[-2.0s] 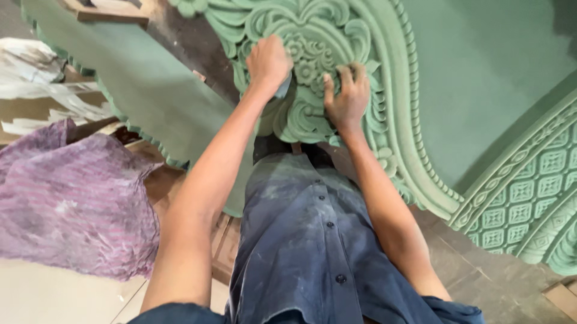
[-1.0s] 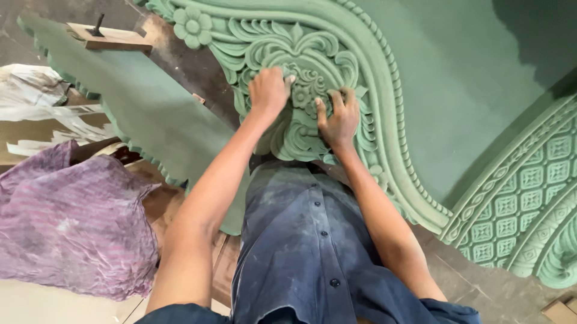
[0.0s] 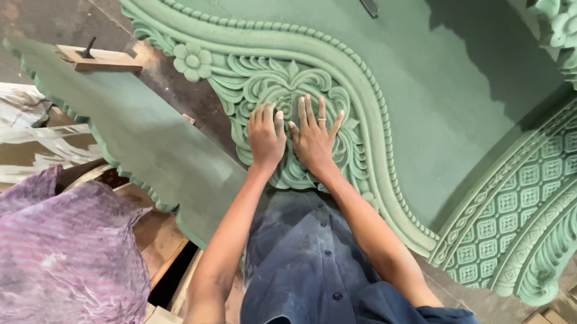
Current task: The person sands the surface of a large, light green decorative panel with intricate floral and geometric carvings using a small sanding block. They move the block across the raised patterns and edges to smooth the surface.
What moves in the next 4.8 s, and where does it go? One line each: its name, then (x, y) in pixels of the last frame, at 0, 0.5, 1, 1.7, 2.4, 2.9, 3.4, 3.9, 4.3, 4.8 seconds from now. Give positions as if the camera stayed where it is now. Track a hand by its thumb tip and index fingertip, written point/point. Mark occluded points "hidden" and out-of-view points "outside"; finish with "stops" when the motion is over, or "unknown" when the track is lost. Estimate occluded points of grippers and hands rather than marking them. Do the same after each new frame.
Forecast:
left hand: (280, 112)/(275, 104) (259, 110)/(259, 98) (254, 110)/(256, 95) (269, 110)/(272, 96) (263, 113)/(268, 97) (274, 178)/(266, 158) (275, 197)/(262, 178) (265, 193)/(251, 175) (229, 190)/(239, 172) (224, 189)/(226, 175)
right hand: (295, 129)/(306, 104) (293, 125)/(304, 97) (275, 131)/(281, 103) (303, 144)/(311, 117) (282, 154)/(283, 128) (275, 169)/(280, 139) (271, 171)/(279, 142) (268, 179)/(271, 151) (261, 182)/(268, 153) (263, 202)/(247, 174)

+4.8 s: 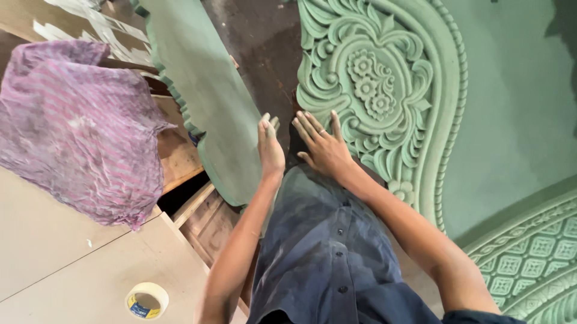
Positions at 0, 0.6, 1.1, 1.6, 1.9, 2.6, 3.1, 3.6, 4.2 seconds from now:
left hand: (264, 120)/(267, 111) (293, 120)/(285, 104) (323, 132)/(315, 108) (324, 133)/(317, 110) (330, 143)/(325, 122) (338, 111)/(328, 107) (335, 116)/(336, 106) (331, 121)/(328, 119) (337, 134)/(332, 131)
right hand: (296, 150)/(293, 115) (306, 151)/(307, 119) (313, 145)/(320, 115) (317, 144)/(326, 116) (352, 156)/(353, 128) (355, 150)/(362, 134) (369, 147)/(373, 138) (359, 139)/(367, 132) (365, 142)/(368, 135)

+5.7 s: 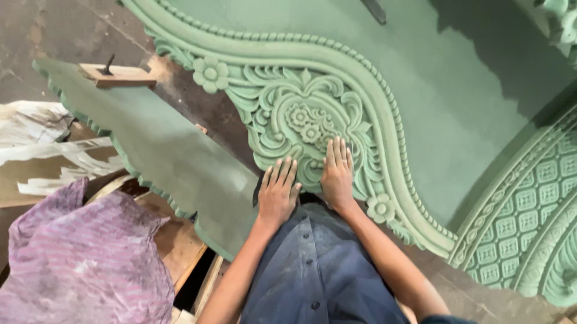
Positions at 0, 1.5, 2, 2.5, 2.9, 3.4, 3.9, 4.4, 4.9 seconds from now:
small gray-blue sanding pad: (347, 149) hidden hidden hidden hidden (357, 91) (359, 88) hidden hidden
left hand: (301, 185)/(296, 162) (308, 134)/(299, 111) (308, 134)/(299, 111) (309, 133)/(300, 110) (309, 133)/(300, 110) (307, 132)/(298, 110) (309, 132)/(301, 110) stops
right hand: (329, 159)/(334, 140) (349, 125)/(349, 102) (331, 106)/(335, 80) (329, 111)/(334, 86) (344, 131)/(343, 108) (357, 108)/(344, 84) (352, 98)/(345, 83) (372, 131)/(375, 105) (367, 140)/(384, 111)

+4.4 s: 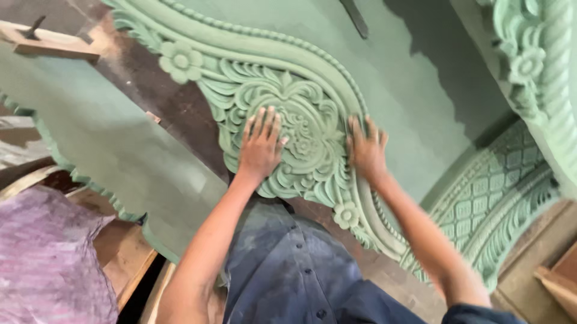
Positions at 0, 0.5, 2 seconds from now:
left hand: (284, 138)/(277, 114) (285, 140)/(278, 115) (343, 198)/(358, 177)
right hand: (345, 141)/(350, 116) (341, 150)/(358, 124) (379, 237)/(403, 243)

